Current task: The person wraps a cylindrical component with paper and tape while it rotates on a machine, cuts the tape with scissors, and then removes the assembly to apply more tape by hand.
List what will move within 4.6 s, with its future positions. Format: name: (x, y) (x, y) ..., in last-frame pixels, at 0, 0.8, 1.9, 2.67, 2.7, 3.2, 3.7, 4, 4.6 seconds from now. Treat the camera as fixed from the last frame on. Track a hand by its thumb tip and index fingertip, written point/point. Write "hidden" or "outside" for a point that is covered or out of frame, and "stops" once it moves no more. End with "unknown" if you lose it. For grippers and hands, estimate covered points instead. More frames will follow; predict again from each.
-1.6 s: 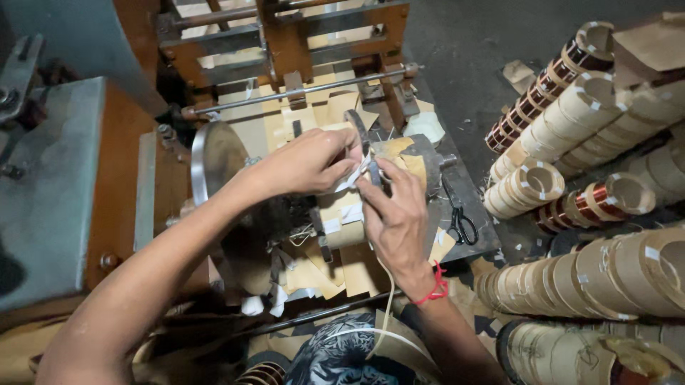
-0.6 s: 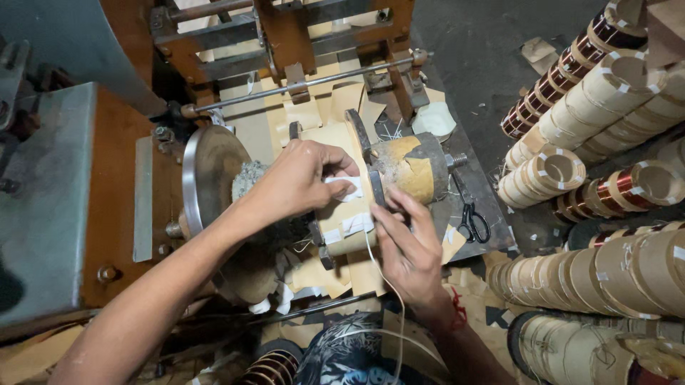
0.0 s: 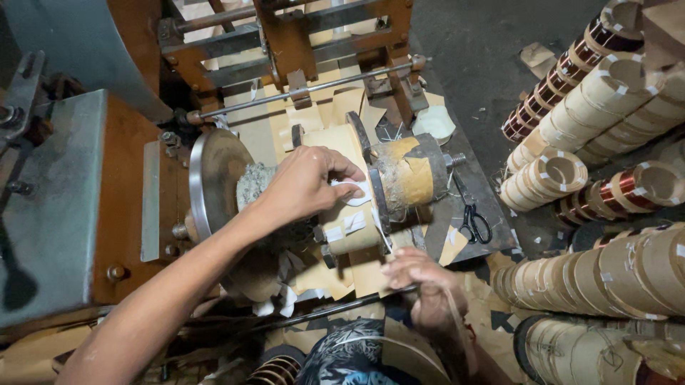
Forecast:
paper-wrapped winding drum on spindle: (342, 190) (350, 187) (345, 177) (348, 174) (347, 175) (348, 204) (342, 203) (339, 199) (344, 189)
white tape strip: (354, 191) (372, 149) stops
thin cream cord: (386, 244) (381, 291) (359, 303) (343, 312) (344, 313) (388, 253) (383, 257) (380, 241) (380, 227)
left hand: (360, 193)/(357, 177) (331, 107)/(339, 105) (324, 130)/(352, 132) (328, 162)/(355, 169) (326, 161)/(351, 167) (330, 130)/(342, 138) (324, 131)/(348, 138) stops
right hand: (403, 295)/(409, 279) (377, 281)/(373, 269) (377, 276)/(367, 267) (360, 277)/(355, 274) (361, 278)/(357, 275) (359, 287)/(363, 288) (360, 296)/(370, 293) (358, 292)/(361, 285) (362, 275)/(364, 269)

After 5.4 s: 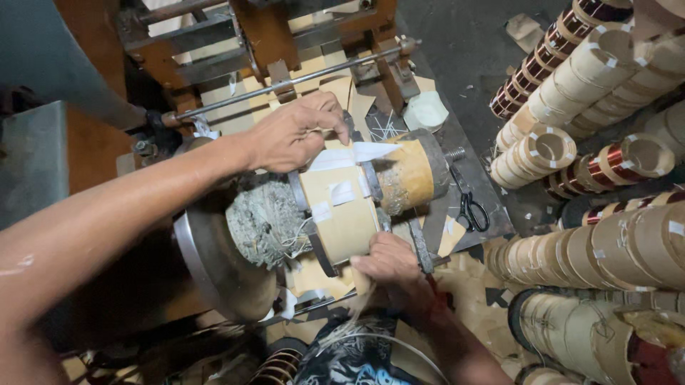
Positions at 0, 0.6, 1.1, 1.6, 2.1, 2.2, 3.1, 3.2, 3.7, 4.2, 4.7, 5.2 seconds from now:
paper-wrapped winding drum on spindle: (337, 201) (341, 211) (347, 204) (341, 195) (339, 196) (335, 196) (337, 199) (340, 202) (336, 189) (328, 183) (326, 189) (328, 191)
thin cream cord: (364, 302) (364, 319) (380, 313) (382, 319) (384, 329) (381, 328) (369, 340) (377, 326) (369, 315) (350, 305) (362, 302) (376, 310)
left hand: (313, 142)/(341, 144) (321, 154)/(344, 151) (347, 191)/(329, 179) (365, 215)/(331, 205) (361, 211)/(328, 215) (356, 212)/(326, 214) (326, 218)/(310, 212) (340, 224)/(320, 219) (376, 209)/(353, 215) (367, 235)/(349, 237) (345, 221)/(328, 177) (346, 204)/(320, 162)
right hand: (356, 295)/(359, 272) (365, 268)/(361, 277) (374, 272)/(376, 274) (367, 280)/(372, 281) (376, 282)/(375, 284) (366, 289)/(367, 285) (369, 287)/(365, 286) (368, 289)/(364, 286) (363, 276)/(362, 273) (344, 278)/(345, 276) (353, 291)/(357, 276) (362, 285)/(368, 270)

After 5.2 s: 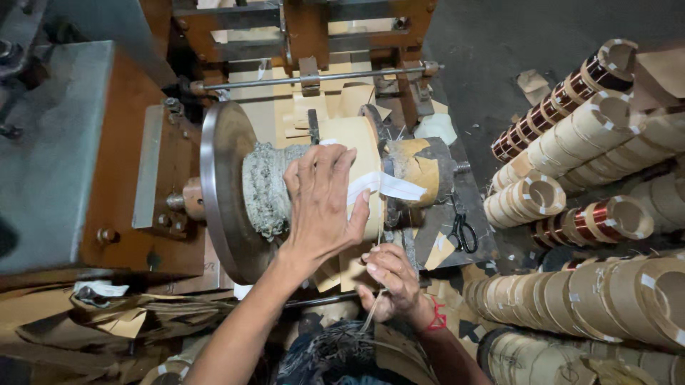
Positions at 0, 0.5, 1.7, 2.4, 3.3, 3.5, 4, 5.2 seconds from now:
paper-wrapped winding drum on spindle: (351, 182) (355, 176) (365, 180) (375, 158) (368, 174) stops
black-handled scissors: (460, 222) (460, 222) (460, 222) (460, 222) (460, 211) (469, 215) (428, 283) (430, 272)
white tape strip: (382, 184) (382, 184) (404, 181) (396, 174) (384, 179) (382, 181) (384, 174) (348, 252)
thin cream cord: (372, 309) (386, 292) stops
left hand: (365, 199)/(350, 152) (359, 217)/(353, 163) (350, 183)/(365, 161) (388, 202)/(379, 152) (376, 193)/(367, 175) (379, 192)/(366, 176) (381, 176)/(359, 175) (331, 248)/(326, 250)
right hand: (360, 284)/(372, 268) (413, 283)/(417, 261) (411, 208)/(422, 183) (423, 259)/(423, 252) (458, 230)/(472, 219) (478, 223)/(473, 221) (431, 332)/(410, 327) (428, 318)/(412, 323)

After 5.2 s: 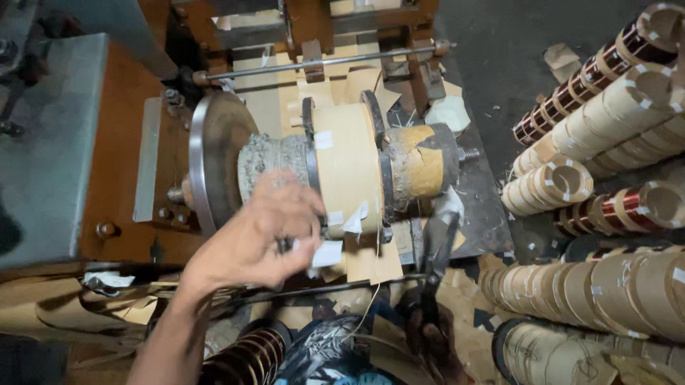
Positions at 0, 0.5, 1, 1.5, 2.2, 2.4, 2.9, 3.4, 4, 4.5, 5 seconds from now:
paper-wrapped winding drum on spindle: (347, 169) (347, 169) (347, 169) (352, 181) (354, 171) (351, 169) (351, 193) (346, 182) (351, 185) (354, 192) (355, 186)
black-handled scissors: (433, 273) (434, 259) (430, 273) (456, 220) (443, 238) (457, 228) stops
thin cream cord: (376, 291) (376, 291) (376, 291) (376, 291) (376, 291) (376, 291) (375, 273) (369, 289) (376, 273) (373, 264) (380, 262)
left hand: (316, 249)/(311, 252) (310, 274)/(302, 272) (330, 217)/(330, 206) (342, 170)/(359, 134) (343, 173)/(370, 137) (338, 166)/(367, 130) (339, 159)/(361, 136) (342, 151)/(360, 121) (340, 109)/(351, 108) (344, 120)/(360, 124) (338, 166)/(374, 157)
right hand: (430, 321)/(416, 326) (432, 258)/(432, 279) (445, 285)/(435, 279) (449, 233)/(462, 232) (429, 210)/(434, 188) (450, 242)/(478, 218) (367, 322)/(359, 314) (369, 313)/(365, 319) (375, 297)/(371, 298) (373, 294)/(374, 293) (383, 272)/(377, 281)

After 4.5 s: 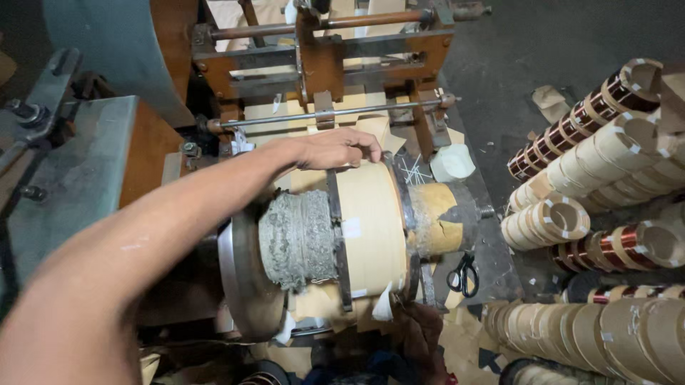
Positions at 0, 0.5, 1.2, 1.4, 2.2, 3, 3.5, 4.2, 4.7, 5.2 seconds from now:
paper-wrapped winding drum on spindle: (370, 228) (377, 226) (365, 218) (371, 222) (372, 231) (372, 224) (369, 225) (358, 201) (367, 217) (359, 218)
thin cream cord: (394, 296) (398, 294) (381, 319) (375, 327) (375, 335) (362, 334) (362, 344) hidden hidden hidden
left hand: (359, 162)/(373, 164) (362, 210)/(395, 199) (347, 162)/(379, 172) (356, 182)/(383, 185) (365, 183)/(383, 189) (385, 223)/(347, 227) (379, 215)/(347, 221) (401, 263)/(370, 269) (384, 299)/(390, 290) (393, 294)/(384, 290)
right hand: (396, 326)/(395, 324) (402, 302)/(395, 311) (393, 323)/(385, 323) (371, 326)/(375, 317) (374, 313)/(378, 315) (378, 316)/(378, 314) (373, 311)/(376, 316) (359, 315)/(354, 306) (370, 289)/(366, 279) (373, 284)/(371, 275)

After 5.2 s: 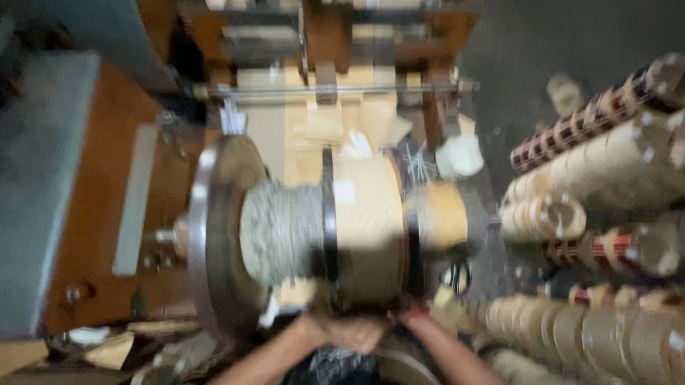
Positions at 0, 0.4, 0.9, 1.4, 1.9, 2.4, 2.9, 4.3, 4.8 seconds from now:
paper-wrapped winding drum on spindle: (367, 230) (352, 226) (372, 223) (367, 211) (370, 245) (367, 230) (363, 231) (373, 227) (363, 210)
black-handled scissors: (457, 273) (457, 273) (457, 273) (465, 260) (470, 372) (396, 348) (408, 371) (452, 270) (449, 264)
left hand: (390, 317)/(381, 311) (397, 317)/(368, 324) (357, 308)/(334, 317) (235, 237)/(203, 218) (300, 273)/(265, 243) (380, 172)/(367, 174) (376, 168)/(360, 181) (231, 208)/(230, 167) (227, 175)/(229, 144)
right hand: (370, 295)/(369, 285) (358, 310)/(358, 300) (448, 301)/(451, 290) (457, 259)/(461, 254) (438, 347)/(413, 355) (445, 330)/(387, 369) (462, 331)/(399, 377) (438, 274)/(450, 267) (438, 270)/(452, 262)

